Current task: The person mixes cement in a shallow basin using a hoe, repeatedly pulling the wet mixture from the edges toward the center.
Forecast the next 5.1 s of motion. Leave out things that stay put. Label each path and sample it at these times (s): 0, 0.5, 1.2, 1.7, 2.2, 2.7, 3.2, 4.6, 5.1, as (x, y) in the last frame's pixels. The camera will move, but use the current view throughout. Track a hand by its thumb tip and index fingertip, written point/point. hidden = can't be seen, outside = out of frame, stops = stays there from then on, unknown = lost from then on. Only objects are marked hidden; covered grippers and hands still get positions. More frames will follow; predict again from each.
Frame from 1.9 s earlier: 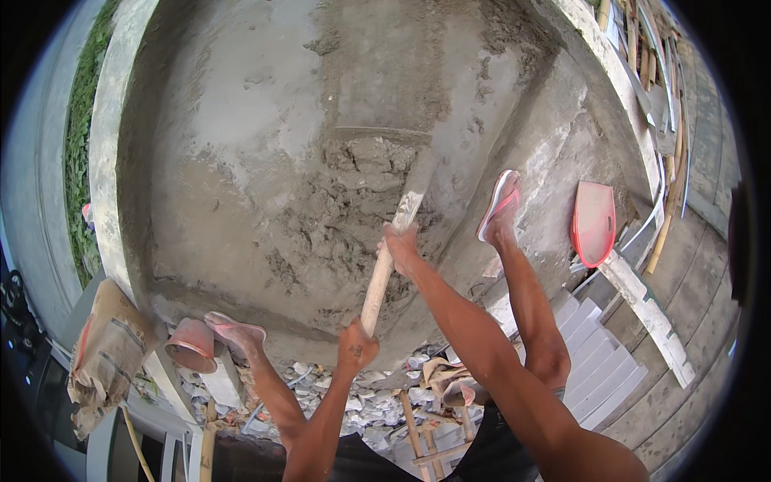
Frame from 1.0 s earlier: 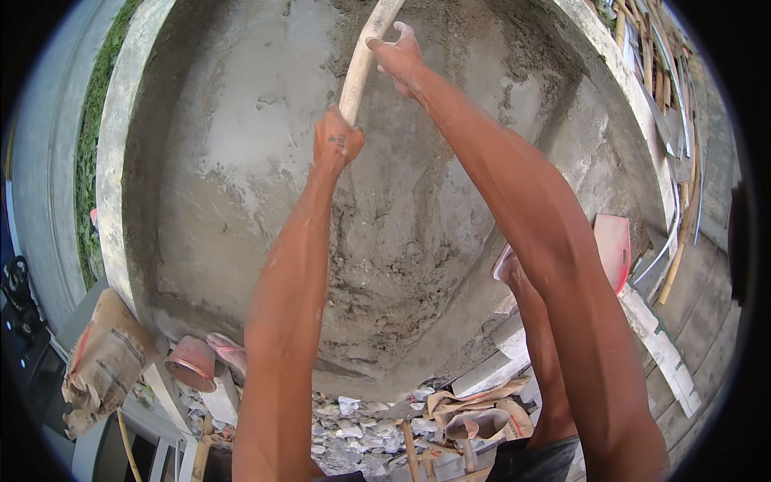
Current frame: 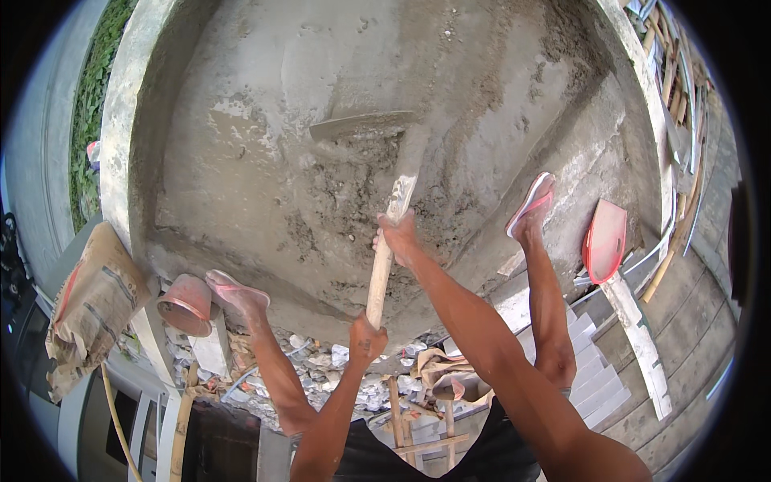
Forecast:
wooden-handled hoe: (400, 199) (434, 305) (544, 20) (510, 138) (429, 273) (511, 164) (524, 29) (586, 81) (586, 75)
left hand: (378, 329)/(369, 318) (403, 396)/(392, 388) (487, 102)/(478, 89) (442, 232)/(434, 217) (370, 383)/(360, 372) (454, 331)/(450, 329) (560, 144)/(551, 133) (518, 152)/(507, 140) (538, 160)/(529, 145)
right hand: (375, 215)/(389, 215) (417, 321)/(423, 314) (519, 20)/(528, 30) (489, 137)/(488, 147) (403, 286)/(412, 288) (488, 197)/(491, 188) (527, 51)/(537, 41) (573, 89)/(577, 83) (577, 84)/(585, 85)

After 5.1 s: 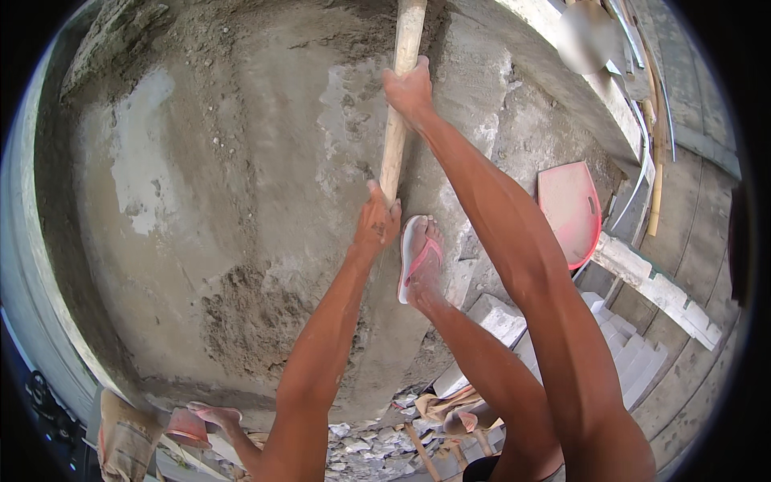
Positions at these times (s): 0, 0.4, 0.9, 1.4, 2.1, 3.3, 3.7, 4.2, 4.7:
wooden-handled hoe: (407, 46) (433, 91) (373, 268) (384, 145) (358, 168) (289, 421) (310, 369) (347, 293) (300, 427)
left hand: (400, 204)/(381, 189) (411, 283)/(385, 257) (350, 418)/(331, 397) (348, 324)/(330, 298) (337, 346)/(323, 326) outside/(255, 476) (316, 477)/(305, 453) (356, 427)/(344, 402) outside/(269, 480)
right hand: (398, 68)/(416, 59) (405, 116)/(426, 107) (346, 301)/(363, 287) (342, 186)/(363, 163) (337, 193)/(356, 182) (272, 425)/(276, 426) (299, 379)/(307, 373) (351, 292)/(359, 291) (286, 429)/(290, 427)

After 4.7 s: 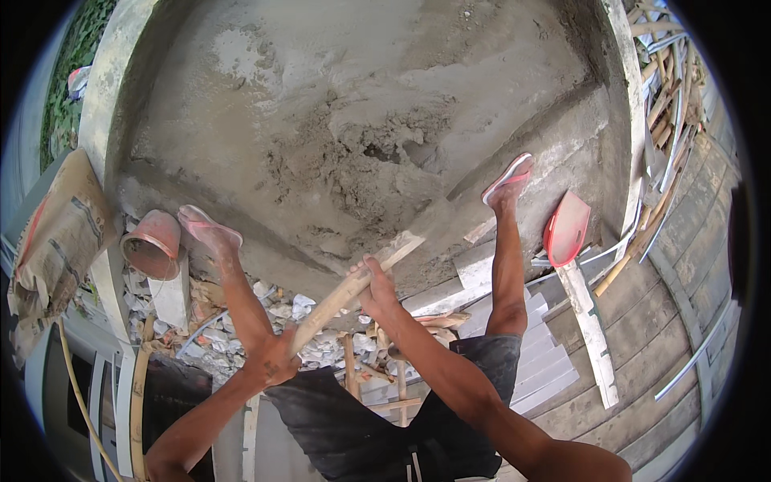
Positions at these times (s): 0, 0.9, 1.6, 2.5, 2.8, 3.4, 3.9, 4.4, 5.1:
wooden-handled hoe: (392, 254) (405, 157) (393, 199) (403, 188) (313, 104) (348, 156) (418, 293) (343, 166) (322, 190)
left hand: (294, 355)/(291, 325) (393, 318)/(385, 295) (407, 343)/(394, 331) (407, 334)/(404, 324) (363, 279)/(359, 266) (402, 284)/(409, 291) (409, 355)/(402, 350) (390, 315)/(389, 311) (408, 288)/(403, 285)
right hand: (363, 255)/(364, 256) (385, 187)/(396, 175) (383, 227)/(391, 223) (383, 232)/(387, 228) (304, 144)/(318, 127) (352, 192)/(362, 178) (381, 317)/(381, 310) (333, 215)/(341, 202) (335, 213)/(348, 192)

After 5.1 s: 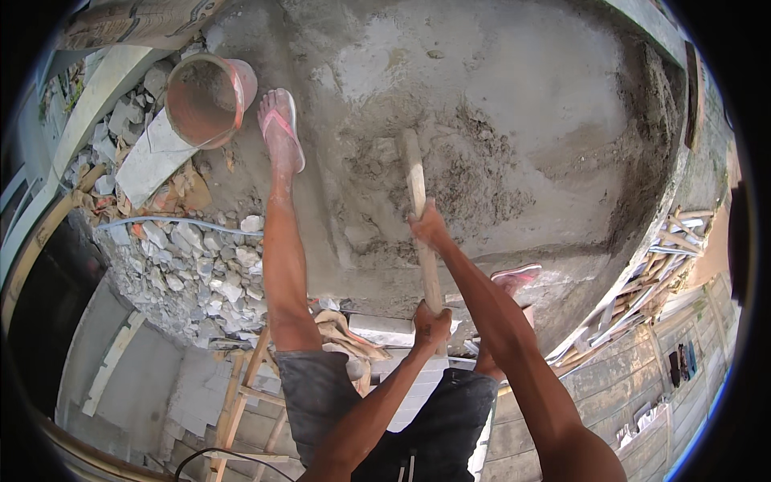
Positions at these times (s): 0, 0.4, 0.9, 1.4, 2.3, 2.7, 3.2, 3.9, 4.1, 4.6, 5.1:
wooden-handled hoe: (417, 193) (411, 299) (439, 255) (567, 159) (397, 321) (479, 244) (573, 244) (391, 300) (415, 299) (546, 268) (481, 264)
left hand: (445, 314)/(437, 310) (374, 372)/(363, 367) (383, 350)/(373, 344) (505, 263)/(497, 256) (335, 354)/(326, 344) (404, 331)/(398, 318) (523, 295)/(517, 285) (262, 273)/(274, 250) (276, 318)/(289, 287) (474, 326)/(470, 305) (426, 324)/(416, 310)
right hand: (408, 217)/(424, 208) (390, 319)/(391, 316) (414, 272)/(415, 272) (542, 160)/(547, 159) (391, 320)/(392, 319) (456, 253)/(458, 254) (556, 233)/(550, 237) (382, 280)/(378, 276) (401, 282)/(396, 281) (528, 261)/(531, 263) (459, 255)/(457, 259)

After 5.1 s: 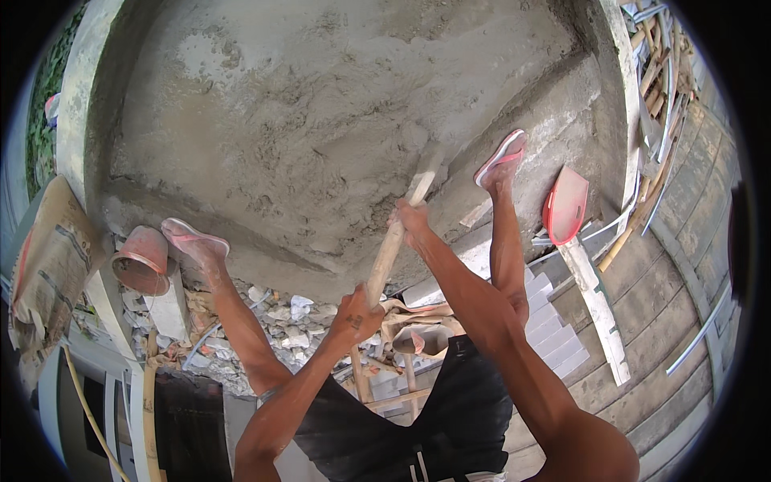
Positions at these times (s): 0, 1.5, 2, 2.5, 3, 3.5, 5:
wooden-handled hoe: (416, 193) (422, 189) (373, 247) (346, 327) (430, 209) (409, 199) (438, 200)
left hand: (378, 308)/(366, 296) (399, 303)/(386, 292) (307, 373)/(293, 355) (223, 380)/(223, 363) (366, 335)/(357, 312) (373, 307)/(360, 292) (382, 329)/(372, 306)
right hand: (394, 199)/(398, 202) (405, 202)/(414, 199) (349, 251)/(350, 254) (310, 322)/(310, 321) (403, 218)/(406, 219) (392, 201)/(397, 203) (410, 212)/(417, 208)

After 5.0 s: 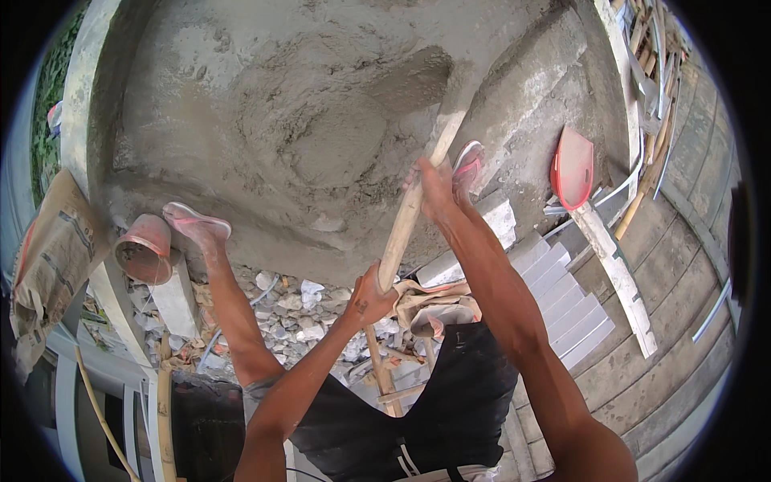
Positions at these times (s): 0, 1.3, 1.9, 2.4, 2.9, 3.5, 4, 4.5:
wooden-handled hoe: (441, 145) (326, 257) (409, 187) (378, 214) (381, 210) (299, 278) (348, 211) (478, 75)
left hand: (396, 288)/(385, 266) (204, 316)/(205, 302) (364, 293)/(357, 284) (342, 319)/(334, 307) (359, 317)/(345, 310) (177, 330)/(174, 313) (271, 328)/(263, 308) (415, 205)/(411, 181)
right hand: (414, 160)/(421, 157) (284, 254)/(286, 254) (392, 196)/(406, 194) (361, 225)/(372, 223) (363, 218)/(365, 222) (258, 275)/(260, 272) (318, 222)/(321, 222) (456, 72)/(463, 78)

